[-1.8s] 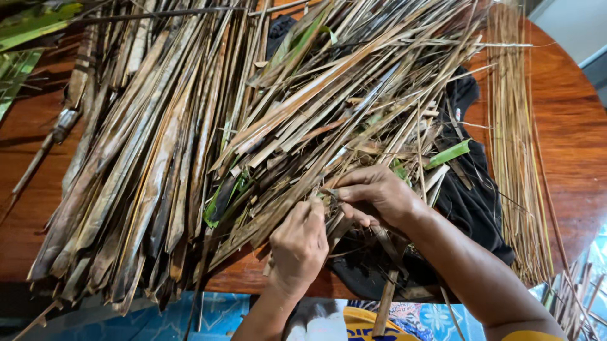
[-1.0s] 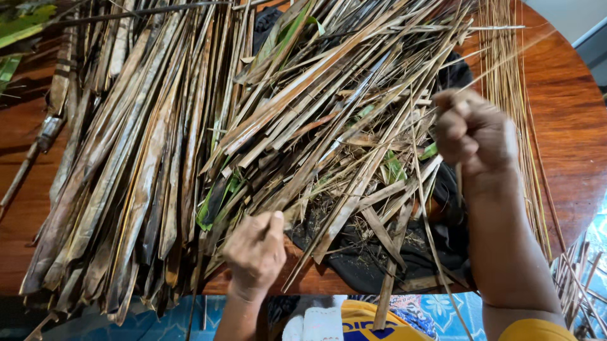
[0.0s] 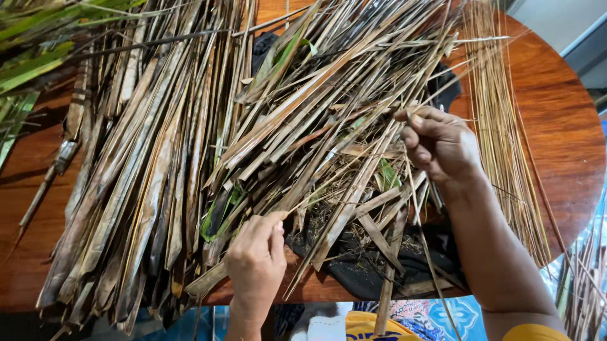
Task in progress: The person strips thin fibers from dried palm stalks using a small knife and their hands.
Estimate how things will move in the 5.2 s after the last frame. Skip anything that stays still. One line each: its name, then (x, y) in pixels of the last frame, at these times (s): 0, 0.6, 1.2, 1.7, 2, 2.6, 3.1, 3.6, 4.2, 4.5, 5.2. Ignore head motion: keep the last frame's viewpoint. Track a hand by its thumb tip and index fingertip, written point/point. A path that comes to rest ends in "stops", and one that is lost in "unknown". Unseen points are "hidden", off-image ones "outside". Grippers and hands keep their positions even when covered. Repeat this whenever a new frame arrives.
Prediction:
small knife with dark handle: (427, 170) (475, 175) (430, 175) (390, 204) (428, 175) (414, 195) (385, 194) (409, 178) (412, 188) (355, 224) (394, 183)
thin dried palm leaf rib: (346, 167) (204, 225) (158, 258) (313, 181) (346, 158) (333, 191) (330, 185) (326, 186) (319, 190) (327, 193) (313, 183)
left hand: (279, 222)/(284, 213) (199, 229)/(210, 218) outside/(29, 313) (310, 185)/(305, 189) (273, 196)/(272, 197) (315, 212)/(313, 213) (307, 206)/(302, 207) (292, 221)/(286, 221) (290, 218)/(285, 220) (302, 211)/(298, 215) (334, 238)/(343, 252)
right hand: (411, 121)/(400, 118) (492, 97)/(489, 78) (435, 141)/(424, 127) (374, 181)/(355, 151) (426, 128)/(411, 122) (389, 150)/(376, 145) (362, 166)/(350, 156) (414, 130)/(409, 116) (398, 136)/(382, 121) (327, 205)/(312, 200) (382, 147)/(368, 141)

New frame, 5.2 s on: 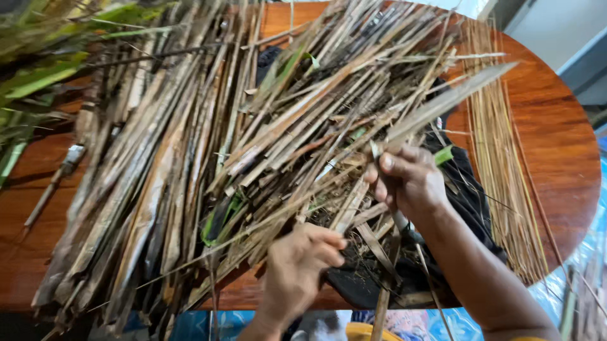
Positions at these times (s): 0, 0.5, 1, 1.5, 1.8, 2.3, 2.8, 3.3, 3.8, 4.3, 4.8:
small knife with dark handle: (392, 194) (376, 208) (386, 211) (416, 190) (378, 193) (370, 196) (398, 172) (392, 178) (362, 204) (378, 189) (387, 184)
thin dried palm leaf rib: (313, 192) (327, 176) (310, 178) (329, 189) (321, 173) (326, 174) (313, 203) (287, 197) (310, 192) (314, 203) (295, 198)
left hand: (332, 246)/(341, 260) (333, 179)/(338, 169) (315, 174)/(313, 168) (326, 192)/(328, 188) (317, 178)/(322, 171) (328, 185)/(328, 177) (299, 212)/(305, 207) (272, 203)/(278, 201) (313, 204)/(318, 201) (302, 215)/(309, 213) (275, 209)/(280, 209)
right hand: (380, 159)/(367, 153) (363, 185)/(352, 175) (376, 193)/(358, 190) (406, 139)/(397, 137) (368, 176)/(355, 155) (356, 177)/(351, 165) (390, 144)/(378, 139) (370, 153)/(359, 144) (345, 182)/(339, 182) (357, 162)/(358, 173) (362, 166)/(352, 155)

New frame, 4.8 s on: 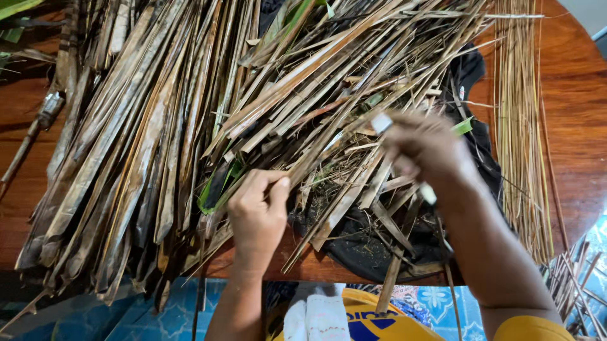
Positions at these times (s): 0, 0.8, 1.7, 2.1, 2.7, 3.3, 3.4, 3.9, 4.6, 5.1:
small knife with dark handle: (408, 159) (401, 166) (394, 173) (421, 153) (401, 163) (351, 205) (368, 193) (395, 164) (364, 201) (389, 177)
thin dried palm leaf rib: (303, 169) (326, 176) (319, 182) (306, 177) (318, 184) (311, 183) (313, 187) (336, 173) (325, 171) (334, 174)
left hand: (280, 179)/(286, 179) (319, 189)/(319, 194) (315, 194)/(316, 201) (282, 189)/(291, 188) (307, 196)/(311, 196) (306, 197)/(309, 193) (295, 203)/(299, 203) (318, 194)/(329, 192) (320, 180)/(325, 182) (318, 194)/(324, 195)
right hand: (382, 137)/(370, 123) (381, 135)/(379, 140) (379, 144)/(377, 156) (417, 125)/(401, 113) (387, 125)/(384, 134) (326, 187)/(311, 185) (342, 167)/(345, 181) (384, 130)/(376, 129) (340, 183)/(321, 170) (367, 150)/(368, 163)

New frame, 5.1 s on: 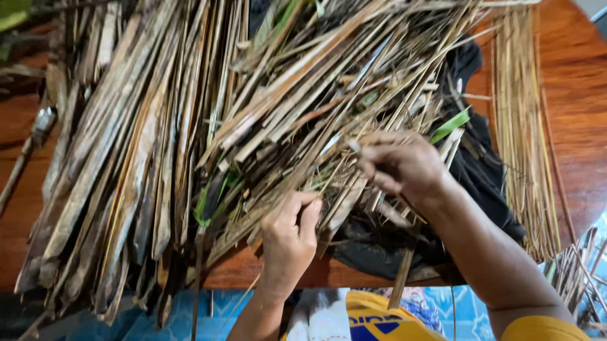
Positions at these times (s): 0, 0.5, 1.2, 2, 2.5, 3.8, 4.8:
small knife with dark handle: (387, 180) (358, 209) (366, 195) (387, 174) (440, 139) (389, 179) (387, 183)
thin dried palm leaf rib: (330, 180) (318, 181) (318, 187) (328, 183) (332, 160) (326, 180) (327, 174)
left hand: (314, 202)/(320, 203) (315, 193)/(321, 197) (307, 199)/(315, 203) (305, 207)/(316, 207) (292, 220)/(299, 225) (305, 205)/(317, 207) (313, 199)/(315, 192)
right hand: (363, 153)/(364, 167) (335, 188)/(320, 181) (341, 171)/(335, 170) (366, 141)/(359, 138) (432, 89)/(418, 84) (365, 147)/(360, 161) (367, 162)/(349, 159)

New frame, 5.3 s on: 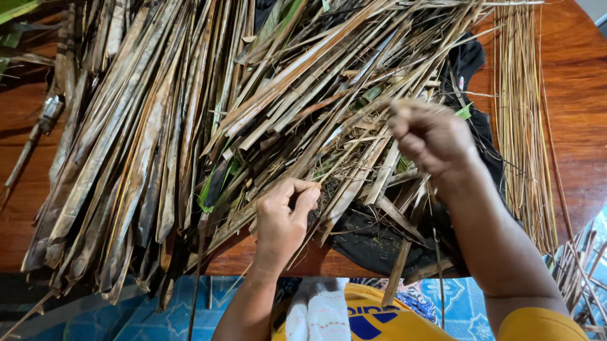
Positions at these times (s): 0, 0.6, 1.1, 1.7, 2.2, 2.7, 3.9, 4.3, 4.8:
small knife with dark handle: (419, 156) (409, 163) (353, 199) (368, 190) (368, 188) (386, 155) (381, 193) stops
thin dried palm leaf rib: (337, 164) (331, 173) (315, 169) (326, 168) (325, 167) (326, 141) (566, 172) (602, 146) (559, 119)
left hand: (315, 188)/(318, 190) (313, 193)/(313, 196) (309, 178)/(311, 181) (320, 179)/(320, 180) (315, 178)/(316, 179) (241, 188)/(240, 180) (263, 206)/(260, 201) (231, 198)/(224, 189) (273, 204)/(266, 197)
right hand: (398, 114)/(393, 112) (378, 127)/(376, 131) (330, 180)/(314, 172) (347, 161)/(334, 159) (346, 164)/(345, 173) (380, 116)/(368, 106) (576, 171)/(586, 167) outside (570, 162)/(570, 147)

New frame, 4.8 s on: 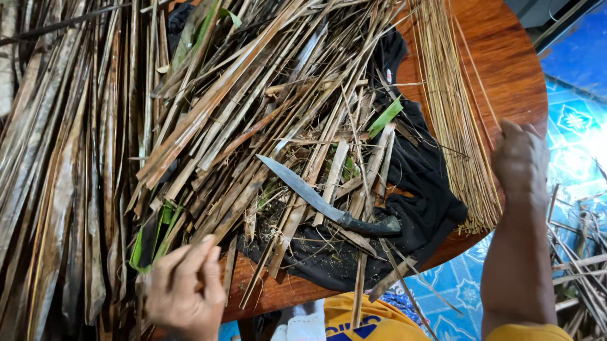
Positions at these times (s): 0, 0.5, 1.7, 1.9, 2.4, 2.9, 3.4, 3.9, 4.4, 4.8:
small knife with dark handle: (327, 209) (326, 207) (406, 163) (409, 149) (416, 161) (416, 158) (420, 157) (417, 151) (397, 169) (393, 169)
bunch of dried leaf scraps: (364, 251) (364, 251) (348, 259) (347, 263) (355, 233) (149, 150) (233, 71) (275, 118) stops
left hand: (215, 247)/(206, 243) (289, 246)/(281, 232) (352, 254)/(360, 248) (353, 270)/(364, 262) (356, 234)/(357, 235) (145, 132)/(158, 126) (203, 70)/(217, 62) (259, 209)/(251, 176) (121, 244)/(107, 237) (131, 242)/(110, 225)
right hand: (503, 134)/(501, 120) (356, 224)/(347, 195) (444, 192)/(433, 161) (430, 183)/(415, 163) (420, 189)/(412, 168) (421, 191)/(411, 169) (424, 194)/(412, 172) (439, 187)/(415, 170) (426, 185)/(384, 191) (393, 211)/(384, 214)

